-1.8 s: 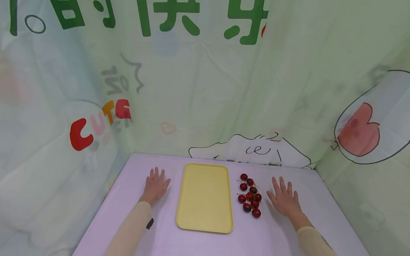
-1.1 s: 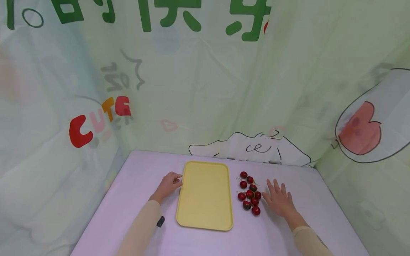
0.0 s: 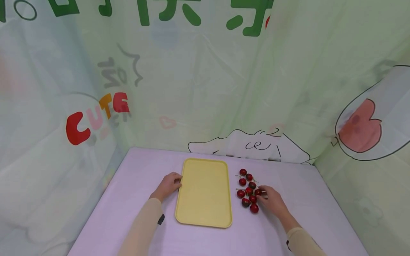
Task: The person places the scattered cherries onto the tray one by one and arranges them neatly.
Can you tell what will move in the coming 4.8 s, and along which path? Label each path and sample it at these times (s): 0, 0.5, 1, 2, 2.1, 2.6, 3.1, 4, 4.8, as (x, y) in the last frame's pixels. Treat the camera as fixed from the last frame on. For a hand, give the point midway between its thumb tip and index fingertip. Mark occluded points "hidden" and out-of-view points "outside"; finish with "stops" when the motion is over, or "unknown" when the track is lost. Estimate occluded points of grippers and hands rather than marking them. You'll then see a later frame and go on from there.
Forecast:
red cherry: (258, 193) (258, 193) (256, 183) (221, 167) (217, 166) (206, 166) (198, 169) stops
right hand: (267, 191) (267, 192) (266, 181) (230, 165) (227, 164) (215, 165) (207, 167) (206, 166) (229, 166)

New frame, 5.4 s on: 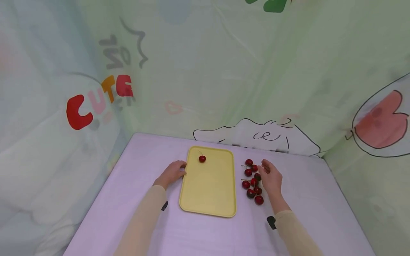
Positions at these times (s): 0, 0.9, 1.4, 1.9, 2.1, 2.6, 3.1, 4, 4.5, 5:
dark red cherry: (258, 177) (257, 177) (256, 176) (257, 175) (256, 175) (260, 173) (261, 165) (231, 157) (218, 161) (213, 161)
right hand: (270, 161) (270, 174) (268, 174) (268, 174) (268, 173) (271, 172) (273, 163) (241, 156) (227, 160) (224, 159)

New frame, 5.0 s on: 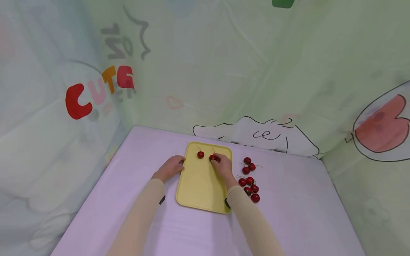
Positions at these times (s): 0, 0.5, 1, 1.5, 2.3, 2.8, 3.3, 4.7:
red cherry: (255, 198) (255, 198) (255, 198) (255, 198) (255, 198) (254, 197) (254, 197) (234, 162)
right hand: (222, 156) (224, 155) (235, 157) (264, 168) (270, 193) (266, 197) (265, 196) (245, 161)

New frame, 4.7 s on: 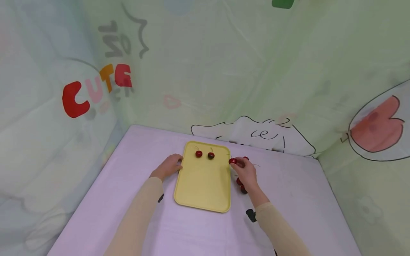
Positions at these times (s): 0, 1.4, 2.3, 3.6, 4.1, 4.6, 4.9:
red cherry: (233, 161) (223, 156) stops
right hand: (243, 161) (232, 155) (244, 155) (265, 184) (263, 186) stops

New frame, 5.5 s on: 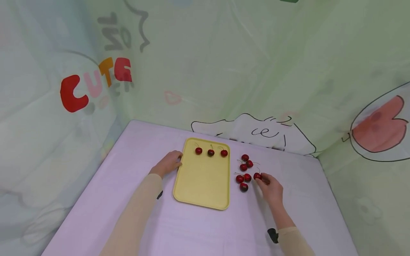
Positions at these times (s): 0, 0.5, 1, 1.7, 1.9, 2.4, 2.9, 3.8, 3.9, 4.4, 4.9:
red cherry: (258, 176) (249, 164) (232, 160) (220, 160) (215, 161) (204, 164) (197, 168) (195, 168) stops
right hand: (268, 176) (258, 164) (244, 159) (231, 160) (227, 160) (215, 163) (207, 167) stops

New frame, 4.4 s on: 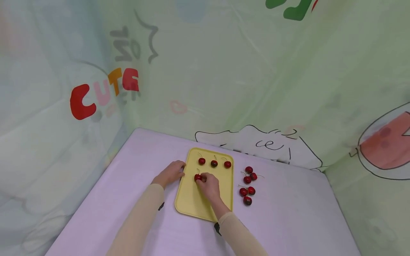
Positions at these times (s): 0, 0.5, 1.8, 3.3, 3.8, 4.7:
dark red cherry: (247, 201) (247, 201) (247, 201) (248, 199) (248, 199) (247, 184)
right hand: (208, 178) (209, 176) (255, 182) (259, 200) (259, 199) (256, 184)

